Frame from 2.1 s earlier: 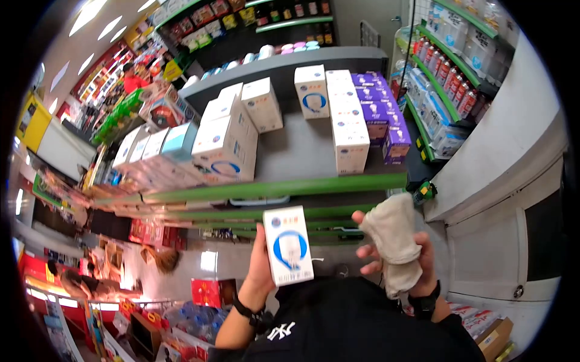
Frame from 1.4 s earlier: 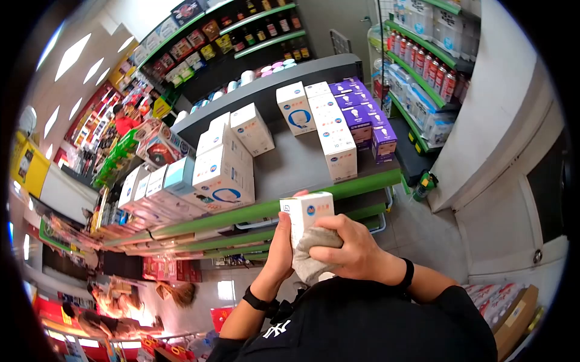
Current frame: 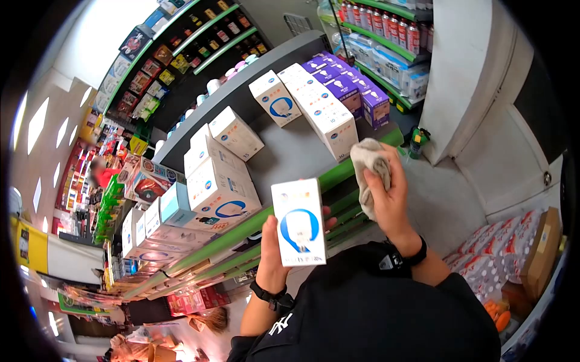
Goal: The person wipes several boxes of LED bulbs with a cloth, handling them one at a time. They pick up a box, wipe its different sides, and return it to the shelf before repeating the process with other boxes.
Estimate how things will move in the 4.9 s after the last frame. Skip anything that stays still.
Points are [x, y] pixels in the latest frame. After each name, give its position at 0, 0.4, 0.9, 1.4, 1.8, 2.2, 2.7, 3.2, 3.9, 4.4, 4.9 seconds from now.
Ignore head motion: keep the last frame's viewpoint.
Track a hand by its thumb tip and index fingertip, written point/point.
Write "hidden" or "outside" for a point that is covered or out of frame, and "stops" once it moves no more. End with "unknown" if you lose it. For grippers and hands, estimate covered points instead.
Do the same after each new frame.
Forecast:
white LED bulb box with blue ring: [299, 222] [342, 205] [371, 235] [319, 225] [324, 242] [320, 217] [366, 236] [327, 221] [306, 210] [352, 222] [353, 234]
beige cleaning cloth: [370, 174] [367, 244] [393, 191] [336, 254] [365, 193] [355, 238] [380, 204] [348, 245] [348, 232] [378, 231] [390, 180]
left hand: [266, 212]/[309, 194] [310, 200]/[337, 183] [356, 222]/[358, 201] [297, 221]/[312, 200] [294, 220]/[320, 198] [288, 214]/[314, 195] [354, 225]/[347, 197] [309, 215]/[317, 191] [289, 209]/[313, 191] [342, 225]/[352, 205] [354, 258]/[341, 211]
right hand: [362, 173]/[367, 158] [371, 255]/[370, 241] [392, 206]/[397, 186] [342, 260]/[338, 250] [358, 196]/[363, 183] [358, 252]/[354, 236] [380, 215]/[380, 198] [352, 256]/[349, 240] [350, 244]/[348, 228] [379, 241]/[379, 225] [382, 185]/[385, 168]

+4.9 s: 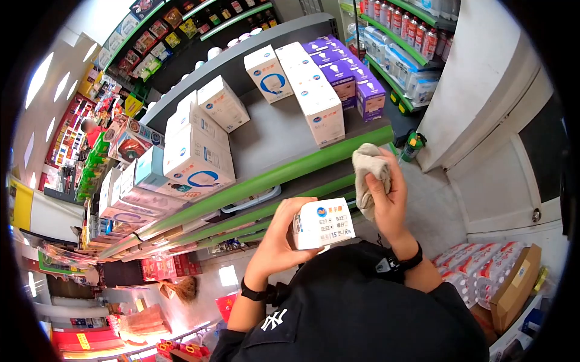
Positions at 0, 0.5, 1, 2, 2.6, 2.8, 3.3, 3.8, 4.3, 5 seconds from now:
white LED bulb box with blue ring: [321, 224] [284, 221] [302, 203] [274, 247] [205, 222] [220, 205] [298, 190] [312, 195] [286, 164] [270, 95]
beige cleaning cloth: [370, 176] [305, 206] [349, 218] [306, 218] [279, 226] [291, 220] [347, 199] [367, 216] [341, 185] [405, 196]
left hand: [318, 249]/[312, 199] [304, 240]/[281, 186] [304, 222]/[286, 184] [288, 256]/[271, 234] [196, 233]/[187, 203] [189, 213]/[214, 188] [275, 194]/[286, 175] [282, 203]/[272, 160] [297, 209]/[256, 161] [274, 120]/[252, 87]
right hand: [359, 180]/[366, 163] [307, 223]/[306, 202] [351, 233]/[349, 217] [307, 233]/[307, 218] [273, 236]/[285, 225] [279, 234]/[289, 219] [332, 207]/[346, 192] [360, 197]/[336, 188] [319, 205]/[338, 177] [391, 194]/[403, 180]

